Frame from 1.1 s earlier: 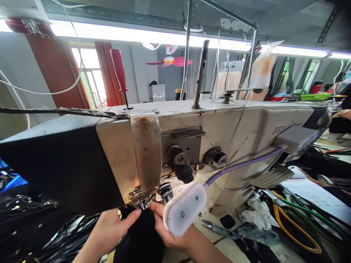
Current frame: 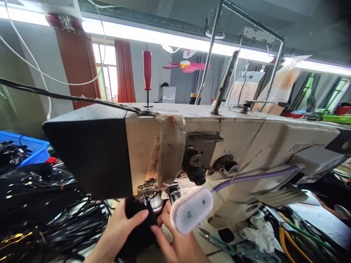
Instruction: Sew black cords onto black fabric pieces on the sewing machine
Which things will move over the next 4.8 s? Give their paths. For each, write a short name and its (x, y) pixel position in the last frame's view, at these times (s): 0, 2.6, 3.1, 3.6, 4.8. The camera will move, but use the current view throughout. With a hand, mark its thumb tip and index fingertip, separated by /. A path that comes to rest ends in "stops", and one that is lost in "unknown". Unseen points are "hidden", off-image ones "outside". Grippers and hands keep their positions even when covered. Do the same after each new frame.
black fabric shoe upper: (140, 228) (137, 232) (138, 240) (140, 235) (137, 232)
left hand: (147, 210)/(140, 198) (124, 189)/(126, 192) (141, 212)/(143, 225) (143, 206)/(148, 215) (142, 202)/(143, 206)
right hand: (160, 230)/(154, 215) (162, 224)/(162, 215) (163, 233)/(154, 232) (156, 225)/(149, 222) (162, 224)/(151, 215)

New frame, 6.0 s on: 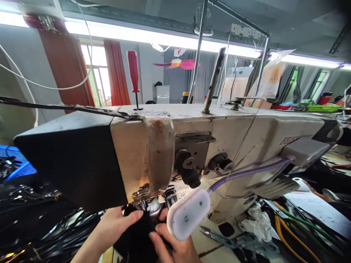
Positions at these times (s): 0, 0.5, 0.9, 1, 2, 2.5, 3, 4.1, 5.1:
black fabric shoe upper: (137, 237) (140, 234) (142, 232) (142, 233) (139, 226) (147, 219) (152, 220) (159, 234) (153, 240)
small metal thread snips: hidden hidden hidden hidden hidden hidden (195, 228) (206, 229) outside
black cord: hidden hidden hidden hidden hidden hidden hidden outside (159, 259)
left hand: (143, 208)/(142, 214) (142, 204)/(142, 196) unknown
right hand: (160, 233)/(154, 231) (162, 231)/(158, 227) (160, 234)/(153, 237) (159, 233)/(152, 235) (161, 231)/(153, 216) unknown

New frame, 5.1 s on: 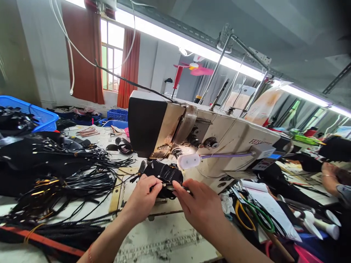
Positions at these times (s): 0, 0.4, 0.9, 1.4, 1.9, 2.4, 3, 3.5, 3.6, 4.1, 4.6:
small metal thread snips: (178, 188) (171, 186) (171, 185) (177, 186) (177, 189) (173, 186) (172, 184) (176, 185) (178, 186) (174, 179) (172, 179)
left hand: (162, 182)/(163, 193) (160, 179)/(160, 193) (162, 180)/(163, 192) (160, 183)/(157, 184) (157, 188)/(158, 196) (163, 184)/(164, 191) (163, 189)/(166, 193) (157, 188)/(155, 185) (161, 187)/(157, 187) (161, 184)/(162, 189) (162, 184)/(163, 191)
right hand: (178, 189)/(175, 183) (175, 188)/(175, 184) (176, 188)/(175, 183) (172, 184)/(175, 192) (167, 188)/(172, 197) (177, 190)/(177, 185) (178, 185)/(178, 190) (168, 184)/(170, 190) (169, 182)/(171, 190) (171, 184)/(174, 175) (174, 183)/(174, 180)

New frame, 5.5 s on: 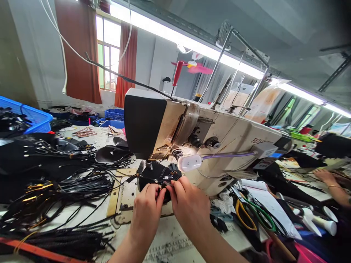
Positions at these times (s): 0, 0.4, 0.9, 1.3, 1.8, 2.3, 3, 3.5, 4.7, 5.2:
black fabric shoe upper: (158, 180) (158, 179) (158, 179) (158, 179) (158, 179) (158, 179) (158, 180) (161, 182) (154, 194) (158, 190)
small metal thread snips: (170, 180) (169, 178) (168, 179) (168, 180) (169, 180) (170, 180) (170, 182) (190, 198) hidden hidden
black cord: (163, 188) (163, 187) (163, 189) (163, 188) (163, 190) (164, 190) (162, 193) (179, 209) hidden (174, 202)
left hand: (162, 188)/(161, 191) (159, 188)/(162, 194) (160, 190)/(161, 197) (159, 191)/(161, 198) (159, 192)/(160, 199) (159, 192)/(161, 199) (159, 195)/(160, 202) (157, 207)/(160, 211) (143, 162)/(144, 166) (147, 179)/(157, 175)
right hand: (172, 183)/(173, 187) (171, 182)/(173, 193) (171, 184)/(173, 190) (170, 184)/(173, 194) (169, 186)/(173, 192) (169, 187)/(171, 189) (168, 188)/(172, 193) (184, 192)/(185, 197) (165, 185)/(162, 177) (171, 173)/(169, 167)

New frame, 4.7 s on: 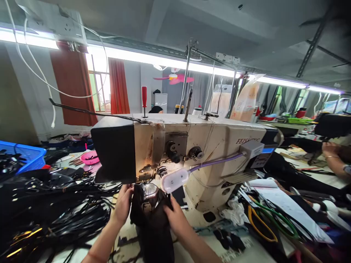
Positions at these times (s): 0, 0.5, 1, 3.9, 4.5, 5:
black fabric shoe upper: (151, 219) (151, 215) (151, 210) (143, 222) (145, 225) (142, 223)
black cord: hidden (172, 226) (170, 212) (157, 254) (162, 238) (157, 249)
left hand: (134, 185)/(137, 188) (136, 205)/(147, 198) (138, 198)/(147, 197) unknown
right hand: (163, 205)/(160, 196) (165, 192)/(163, 185) (158, 193)/(155, 194) (158, 205)/(155, 201) (163, 194)/(166, 204) (161, 207)/(157, 203)

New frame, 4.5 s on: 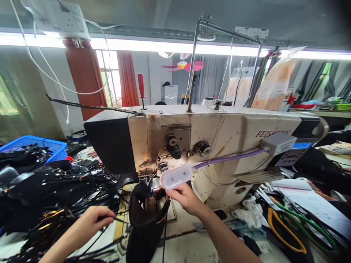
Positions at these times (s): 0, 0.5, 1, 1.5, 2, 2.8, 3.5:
black fabric shoe upper: (147, 219) (145, 217) (145, 215) (146, 213) (146, 214) (143, 207) (143, 208)
black cord: (165, 234) (159, 244) (136, 221) (119, 204) (123, 205) (121, 206) (123, 215)
left hand: (115, 216)/(114, 222) (147, 250)/(149, 239) unknown
right hand: (167, 191)/(170, 201) (163, 204)/(160, 199) (159, 197)/(168, 205) (156, 195)/(159, 193) (152, 201)/(148, 196) (156, 198)/(148, 197) (160, 192)/(155, 185)

